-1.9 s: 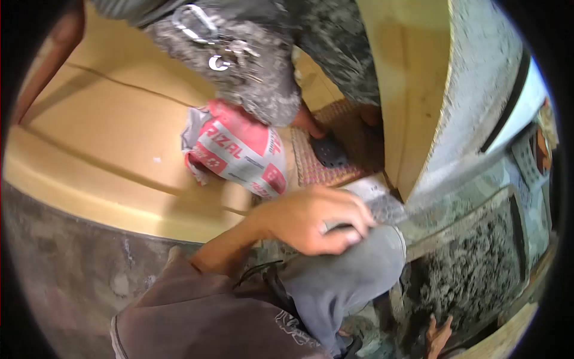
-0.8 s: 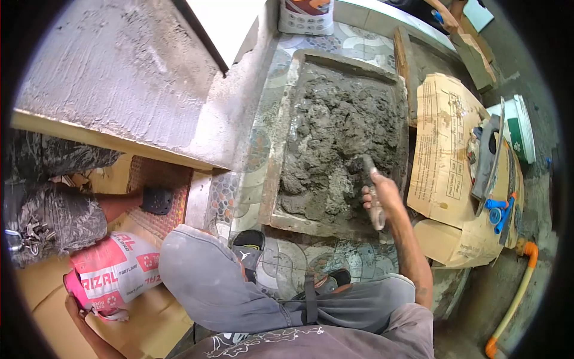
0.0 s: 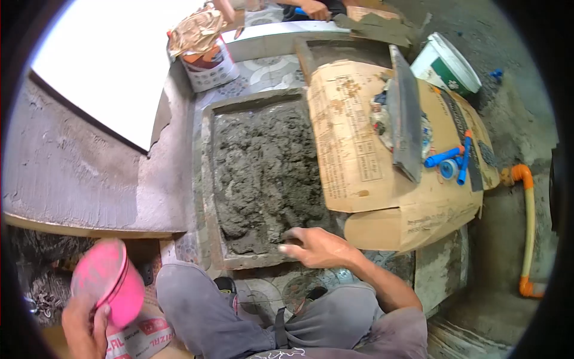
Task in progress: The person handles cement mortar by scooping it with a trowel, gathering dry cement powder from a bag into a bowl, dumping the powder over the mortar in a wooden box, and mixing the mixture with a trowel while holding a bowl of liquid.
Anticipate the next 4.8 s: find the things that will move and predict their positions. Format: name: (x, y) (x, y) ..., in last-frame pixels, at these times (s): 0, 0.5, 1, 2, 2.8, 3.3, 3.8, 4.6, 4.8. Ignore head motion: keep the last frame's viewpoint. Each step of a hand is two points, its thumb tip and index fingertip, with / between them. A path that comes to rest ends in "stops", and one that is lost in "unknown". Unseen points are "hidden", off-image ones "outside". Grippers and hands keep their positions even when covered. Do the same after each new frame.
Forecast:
pink plastic bowl: (108, 284) (294, 64) (475, 42) (470, 56) (361, 33) (288, 173) (292, 164) (288, 160) (291, 152)
left hand: (97, 313)/(90, 305) (258, 141)/(272, 114) (301, 170)/(307, 145) (288, 223)/(286, 209) (219, 150)/(222, 148) (201, 160)/(202, 160) (204, 157)/(205, 156) (209, 147)/(210, 147) (210, 138)/(210, 137)
right hand: (283, 249)/(293, 239) (355, 86)/(341, 103) (482, 42)/(494, 60) (482, 55)/(479, 59) (415, 23)/(398, 37) (302, 161)/(320, 172) (299, 155)/(324, 168) (304, 142)/(321, 167) (319, 141)/(321, 155)

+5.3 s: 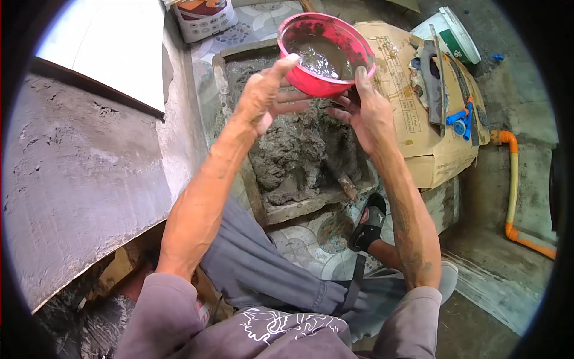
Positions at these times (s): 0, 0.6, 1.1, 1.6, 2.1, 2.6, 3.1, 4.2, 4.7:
pink plastic bowl: (325, 54) (265, 44) (267, 44) (266, 52) (270, 49) (282, 47) (267, 51) (232, 45) (248, 38)
mortar-covered trowel with wooden handle: (335, 174) (336, 155) (319, 165) (307, 138) (331, 119) (343, 134) (347, 164) (328, 74) (316, 113)
left hand: (294, 57)/(298, 66) (233, 54)/(242, 60) (239, 52)/(247, 61) (240, 59)/(245, 68) (243, 55)/(248, 64) (253, 53)/(257, 60) (241, 57)/(244, 66) (204, 60)/(211, 65) (219, 51)/(223, 57)
right hand: (362, 75)/(348, 81) (349, 177)/(359, 164) (314, 173)/(329, 174) (302, 154)/(312, 152) (330, 132)/(338, 128) (350, 154)/(357, 144) (352, 179)/(361, 171) (326, 79)/(337, 80) (324, 134)/(331, 124)

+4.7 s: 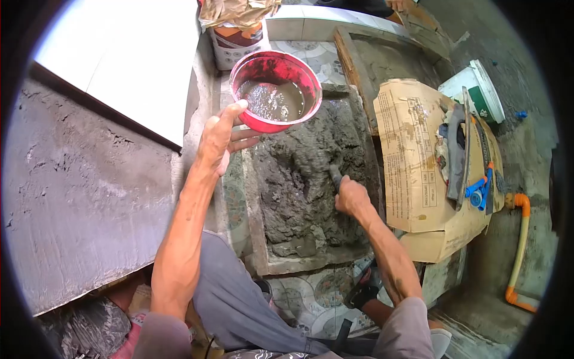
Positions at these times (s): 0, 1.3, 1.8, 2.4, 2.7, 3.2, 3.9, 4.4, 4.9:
pink plastic bowl: (275, 91) (275, 90) (276, 93) (264, 86) (253, 92) (256, 98) (280, 91) (284, 91) (273, 89)
mortar-covered trowel with wooden handle: (335, 172) (331, 187) (336, 170) (328, 180) (345, 169) (341, 135) (320, 231) (320, 156) (326, 167)
left hand: (242, 103)/(247, 106) (238, 104)/(245, 106) (243, 104)/(250, 108) (230, 98)/(239, 99) (220, 106)/(232, 108) (222, 112)/(231, 112) (245, 101)/(255, 104) (246, 103)/(254, 103) (233, 100)/(243, 102)
right hand: (339, 196)/(348, 186) (342, 214)/(350, 200) (343, 179)/(353, 173) (330, 190)/(345, 188) (343, 172)/(360, 178) (337, 140)/(351, 145) (321, 239)/(335, 233) (316, 153)/(327, 169) (324, 172)/(336, 177)

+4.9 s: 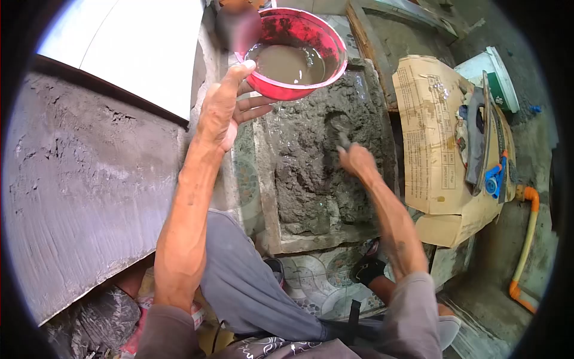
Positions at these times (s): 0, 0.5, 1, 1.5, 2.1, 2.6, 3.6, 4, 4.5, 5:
pink plastic bowl: (292, 54) (285, 60) (292, 49) (313, 50) (318, 48) (328, 58) (313, 52) (315, 51) (327, 42) (337, 56)
mortar-covered trowel with wooden handle: (343, 142) (374, 96) (373, 144) (369, 157) (340, 209) (377, 205) (316, 232) (328, 193) (342, 147) (338, 185)
left hand: (249, 65)/(258, 69) (243, 75)/(251, 77) (238, 67)/(254, 69) (259, 58)/(274, 63) (270, 55)/(285, 63) (282, 52)/(293, 58) (262, 56)/(276, 62) (265, 56)/(277, 59) (274, 49)/(288, 56) (295, 61)/(300, 66)
right hand: (340, 147)/(352, 152) (369, 102)/(381, 105) (368, 152)/(379, 153) (371, 177)/(380, 172) (333, 221)/(345, 221) (374, 225)/(382, 217) (302, 235)/(300, 243) (315, 203)/(313, 214) (346, 172)/(351, 165) (340, 211)/(345, 197)

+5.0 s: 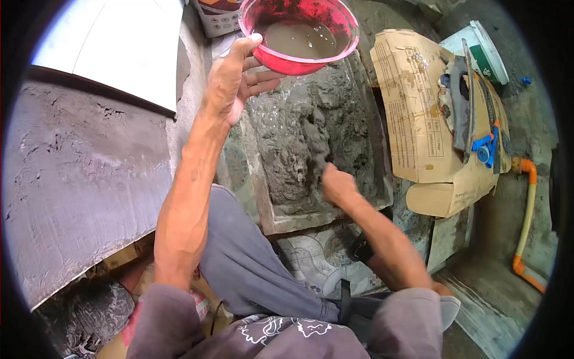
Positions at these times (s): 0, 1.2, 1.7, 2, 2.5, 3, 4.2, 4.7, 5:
pink plastic bowl: (299, 31) (274, 59) (268, 51) (273, 39) (260, 39) (259, 31) (262, 30) (275, 32) (279, 32)
mortar-covered trowel with wooden handle: (325, 162) (320, 200) (328, 161) (335, 141) (325, 108) (335, 99) (327, 166) (330, 170) (351, 121)
left hand: (256, 40)/(268, 46) (222, 45)/(236, 54) (216, 55)/(238, 57) (219, 46)/(241, 49) (209, 53)/(229, 56) (212, 51)/(228, 53) (217, 45)/(236, 50) (234, 43)/(248, 49) (238, 43)/(251, 49)
right hand: (329, 187)/(333, 172) (326, 205)/(347, 197) (335, 166)/(346, 153) (339, 150)/(354, 137) (326, 107)/(330, 129) (335, 95)/(335, 116) (326, 172)/(339, 180) (330, 177)/(342, 185) (352, 126)/(365, 138)

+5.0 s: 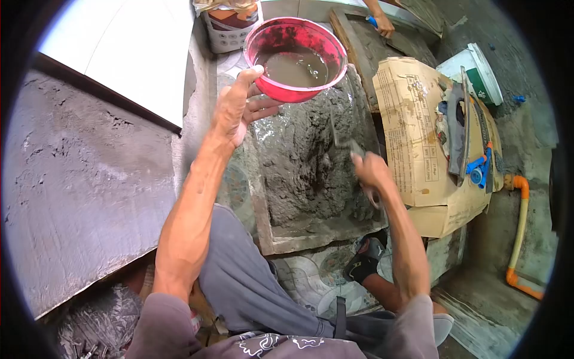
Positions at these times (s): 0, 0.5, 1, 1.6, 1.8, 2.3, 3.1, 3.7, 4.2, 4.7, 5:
pink plastic bowl: (295, 60) (279, 55) (277, 55) (280, 55) (281, 56) (281, 56) (284, 57) stops
mortar-covered trowel with wooden handle: (352, 147) (327, 175) stops
left hand: (256, 68)/(265, 73) (243, 68)/(250, 72) (236, 68)/(251, 73) (239, 68)/(253, 74) (239, 69)/(252, 75) (239, 69)/(253, 74) (241, 71)/(254, 77) (244, 71)/(256, 79) stops
right hand: (354, 152)/(364, 163) (321, 183)/(336, 185) (321, 182)/(335, 186) (322, 187)/(330, 183) (319, 186)/(333, 188) (321, 183)/(333, 188) (323, 187)/(329, 185) (320, 184)/(333, 189) (320, 185)/(333, 188) (321, 183)/(330, 190) (320, 180)/(329, 189)

